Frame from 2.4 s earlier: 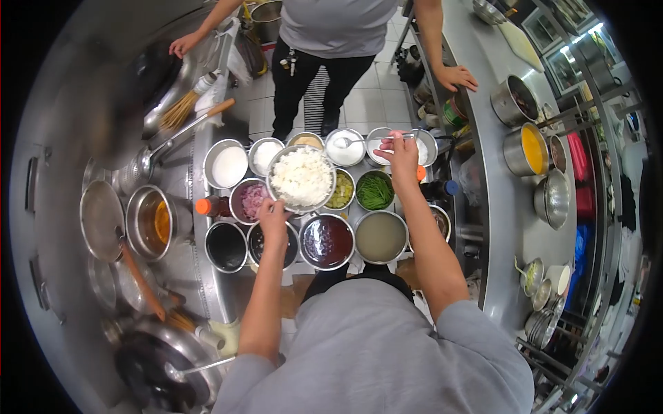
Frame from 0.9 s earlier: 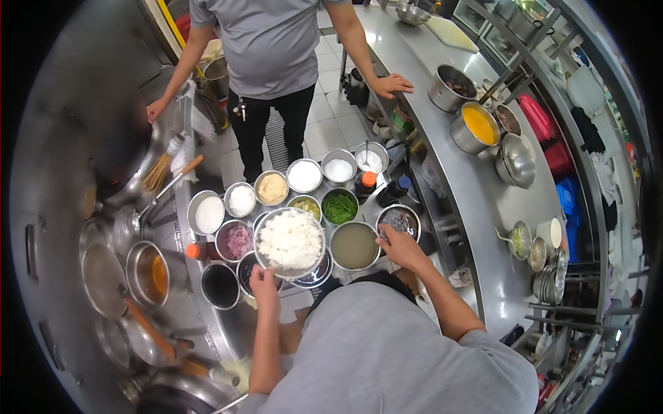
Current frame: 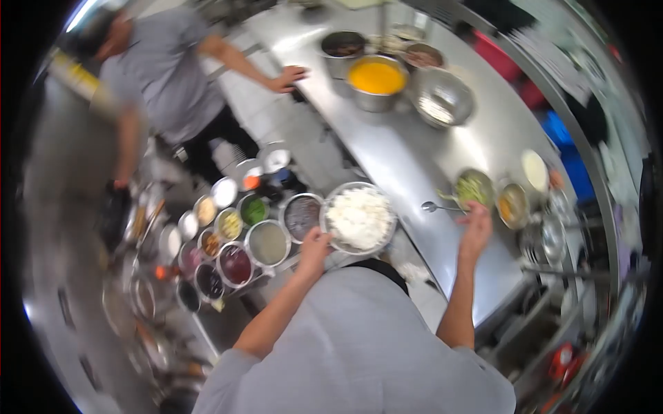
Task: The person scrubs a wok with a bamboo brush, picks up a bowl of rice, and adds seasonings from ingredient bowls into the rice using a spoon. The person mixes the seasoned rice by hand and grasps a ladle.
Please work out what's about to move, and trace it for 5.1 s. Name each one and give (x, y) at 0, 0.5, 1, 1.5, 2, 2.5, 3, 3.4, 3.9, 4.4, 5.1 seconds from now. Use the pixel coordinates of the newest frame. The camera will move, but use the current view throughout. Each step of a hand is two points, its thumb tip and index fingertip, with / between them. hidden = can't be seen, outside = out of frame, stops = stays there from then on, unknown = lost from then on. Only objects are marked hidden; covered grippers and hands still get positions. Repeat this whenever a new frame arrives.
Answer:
steel bowl of white rice: (358, 217) (255, 258) (199, 283) (195, 269) (186, 269) (186, 269) (192, 266) (191, 268) (191, 268) (189, 259) (186, 256)
small metal spoon: (443, 208) (234, 179) (206, 190) (198, 190) (182, 204) (181, 205) (185, 207) (186, 208) (185, 212) (190, 205) (197, 200)
left hand: (329, 231)/(329, 232) (248, 283)/(248, 288) (200, 305)/(200, 310) (193, 290)/(194, 295) (184, 288)/(185, 293) (185, 289)/(185, 294) (190, 287)/(190, 291) (189, 289)/(189, 293) (189, 289)/(189, 293) (187, 280)/(186, 284) (184, 276)/(184, 281)
right hand: (473, 203)/(465, 199) (274, 169)/(266, 168) (206, 182)/(209, 180) (198, 180)/(201, 178) (183, 198)/(185, 196) (185, 202)/(185, 199) (187, 201)/(190, 200) (186, 197)/(189, 197) (185, 197)/(188, 197) (190, 192)/(192, 191) (197, 189)/(200, 190)

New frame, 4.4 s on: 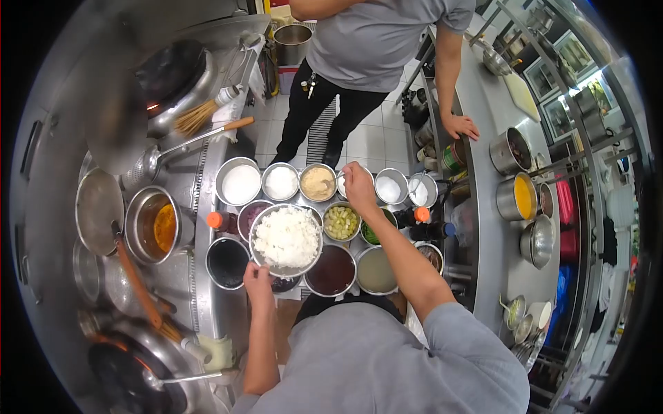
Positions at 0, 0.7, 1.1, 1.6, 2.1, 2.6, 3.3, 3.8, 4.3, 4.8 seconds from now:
steel bowl of white rice: (286, 239) (284, 233) (281, 232) (279, 231) (277, 226) (301, 201) (323, 240) (331, 253) (329, 261) (338, 246)
small metal spoon: (334, 178) (339, 176) (339, 174) (342, 176) (343, 177) (377, 177) (429, 180) hidden hidden hidden
left hand: (266, 263)/(263, 269) (264, 256)/(261, 263) (262, 257)/(259, 263) (261, 255)/(257, 261) (259, 248)/(257, 254) (282, 220)/(279, 226) (303, 263)/(301, 267) (314, 278)/(313, 283) (312, 288)/(310, 293) (319, 268)/(317, 274)
right hand: (349, 166)/(348, 166) (352, 166)/(350, 168) (355, 165)/(352, 166) (360, 166)/(356, 168) (368, 168)/(362, 169) (391, 161)/(388, 160) (451, 170)/(445, 171) (381, 165)/(380, 163) (359, 184)/(355, 174) (389, 165)/(390, 159)

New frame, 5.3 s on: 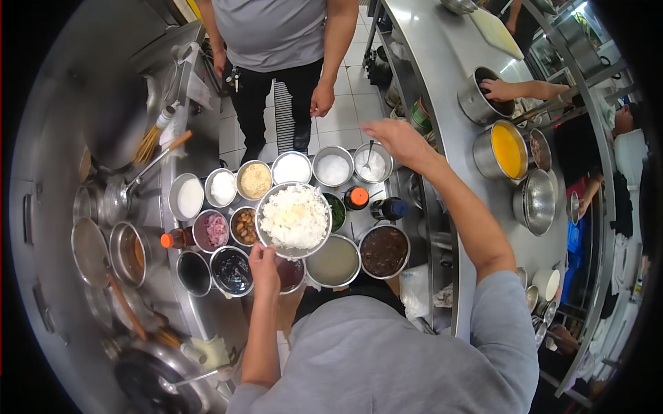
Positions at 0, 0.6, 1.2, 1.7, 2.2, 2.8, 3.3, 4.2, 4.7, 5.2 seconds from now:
steel bowl of white rice: (294, 219) (291, 232) (290, 229) (292, 229) (292, 229) (293, 227) (290, 229) (292, 228) (290, 225) (295, 195)
small metal spoon: hidden (339, 157) (353, 161) (343, 158) (344, 154) (348, 159) (348, 159) (350, 158) hidden hidden
left hand: (272, 243)/(270, 249) (273, 258)/(271, 262) (272, 255)/(269, 260) (273, 256)/(271, 261) (273, 254)/(270, 259) (274, 252)/(271, 257) (270, 254)/(268, 259) (273, 254)/(271, 258) (272, 248)/(270, 254) (275, 219)/(272, 224)
right hand: (372, 132)/(364, 126) (341, 155)/(342, 153) (364, 161)/(360, 158) (352, 146)/(352, 146) (356, 144)/(355, 143) (359, 144)/(358, 146) (366, 141)/(363, 144) (363, 143)/(360, 146) (374, 136)/(371, 138) (369, 127)/(365, 125)

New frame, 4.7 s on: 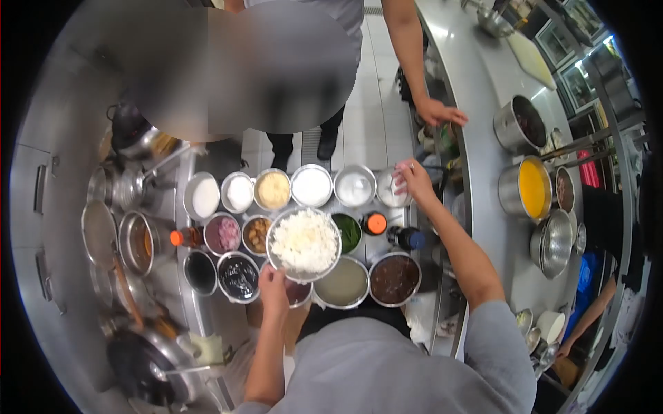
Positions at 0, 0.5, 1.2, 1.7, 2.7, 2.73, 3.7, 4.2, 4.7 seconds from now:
steel bowl of white rice: (304, 243) (312, 214) (252, 267) (277, 284) (482, 361) stops
left hand: (282, 264)/(279, 269) (289, 235)/(285, 240) (235, 287)/(232, 293) (253, 300)/(250, 297) (470, 356)/(468, 353) (472, 359)/(470, 353) (296, 370)/(291, 366) (404, 353)/(404, 343) (468, 359)/(464, 356)
right hand: (401, 161)/(397, 163) (397, 161)/(393, 157) (327, 168)/(332, 167) (341, 248)/(353, 228) (423, 347)/(419, 342) (421, 347)/(418, 342) (429, 395)/(430, 384) (520, 377)/(523, 369) (502, 371)/(497, 363)

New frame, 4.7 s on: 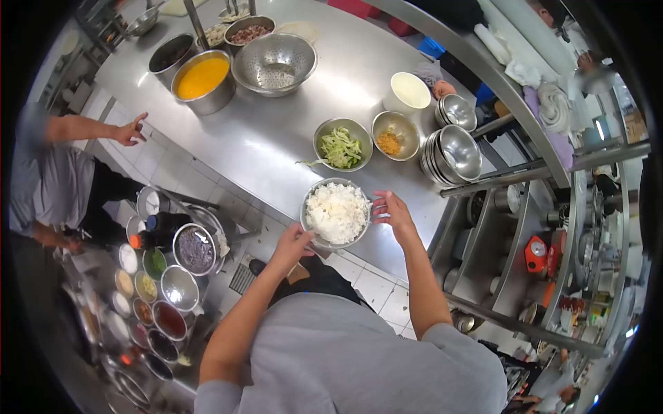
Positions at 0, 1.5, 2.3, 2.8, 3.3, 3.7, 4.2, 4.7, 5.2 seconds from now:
steel bowl of white rice: (337, 213) (166, 356) outside outside outside outside outside outside outside
left hand: (313, 230)/(311, 233) (185, 374)/(185, 375) outside outside outside outside outside outside outside
right hand: (389, 189)/(376, 191) (137, 340)/(126, 341) outside outside outside outside outside outside outside

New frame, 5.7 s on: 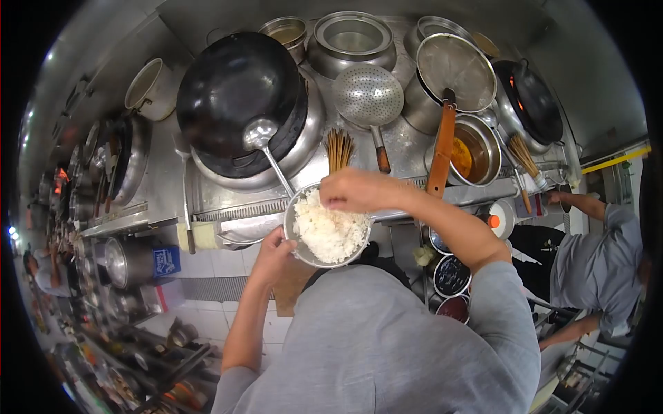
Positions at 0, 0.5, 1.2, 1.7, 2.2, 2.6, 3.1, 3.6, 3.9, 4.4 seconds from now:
steel bowl of white rice: (327, 225) (317, 230) (340, 248) (389, 263) (468, 302) (490, 308) (494, 304) stops
small metal spoon: hidden hidden hidden hidden (511, 318) (517, 324) (522, 329) (518, 325) (516, 323) (508, 323)
left hand: (294, 239)/(296, 235) (286, 247)/(286, 244) (307, 259)/(303, 262) (358, 270)/(364, 261) (449, 301)/(455, 296) (479, 304)/(483, 300) (484, 296)/(487, 294) stops
right hand: (337, 199)/(327, 194) (373, 175)/(365, 159) (362, 247)/(358, 236) (486, 294)/(496, 286) (514, 318)/(514, 318) (520, 327)/(519, 326) (525, 333)/(525, 333) (523, 330)/(520, 328) (521, 330)/(519, 328) (514, 333)/(512, 329)

